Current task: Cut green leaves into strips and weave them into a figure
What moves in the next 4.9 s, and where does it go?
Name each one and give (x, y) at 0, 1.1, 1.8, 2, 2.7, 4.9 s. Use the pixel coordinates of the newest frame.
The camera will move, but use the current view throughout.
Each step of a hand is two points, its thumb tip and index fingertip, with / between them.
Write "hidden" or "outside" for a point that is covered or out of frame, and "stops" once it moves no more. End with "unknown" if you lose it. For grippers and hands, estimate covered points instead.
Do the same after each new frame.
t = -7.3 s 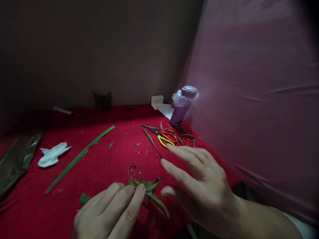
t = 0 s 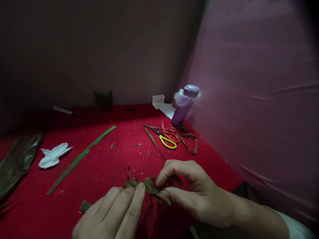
left hand: (135, 208)/(141, 189) (137, 211)/(143, 193) (145, 215)/(147, 193) (145, 215)/(147, 193) (144, 213)/(147, 194) (141, 210)/(148, 192)
right hand: (165, 192)/(159, 191) (156, 193)/(156, 189) (170, 191)/(153, 203) (169, 193)/(156, 199) (172, 199)/(155, 201) (169, 198)/(156, 197)

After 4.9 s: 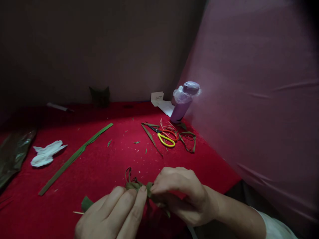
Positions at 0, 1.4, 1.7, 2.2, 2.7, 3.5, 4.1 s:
woven green leaf figure: (147, 188) (149, 189) (149, 188) (148, 190) (147, 188) (145, 190) (146, 197)
right hand: (166, 199)/(152, 198) (166, 192)/(158, 199) (162, 188)/(152, 188) (168, 182)/(159, 178) (172, 194)/(162, 193) (167, 201)/(147, 195) (167, 202)/(147, 202)

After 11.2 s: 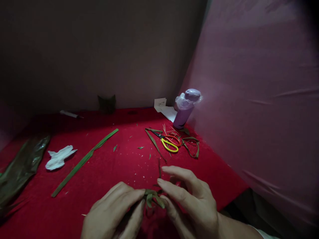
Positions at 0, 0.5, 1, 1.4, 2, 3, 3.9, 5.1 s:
woven green leaf figure: (150, 195) (143, 189) (142, 189) (144, 187) (145, 187) (151, 194) (152, 194) (148, 191)
right hand: (169, 200)/(161, 188) (149, 204)/(155, 211) (146, 203)/(149, 208) (150, 209)/(152, 210) (150, 201)/(150, 202) (176, 198)/(158, 188) (169, 194)/(159, 198) (173, 222)/(153, 211)

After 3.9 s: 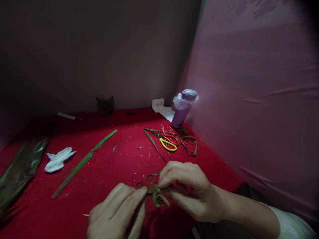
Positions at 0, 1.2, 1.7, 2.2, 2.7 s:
right hand: (168, 189)/(159, 193) (172, 214)/(154, 205) (160, 200)/(148, 200) (157, 204)/(144, 202) (170, 188)/(153, 183)

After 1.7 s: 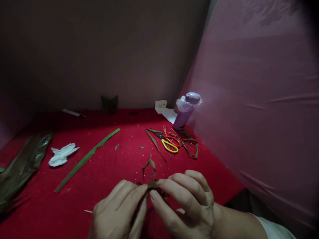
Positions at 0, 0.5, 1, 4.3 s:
woven green leaf figure: (152, 185) (151, 185) (155, 189) (165, 205)
right hand: (164, 198)/(152, 198) (161, 202)/(148, 200) (174, 187)/(158, 181) (171, 205)/(167, 205)

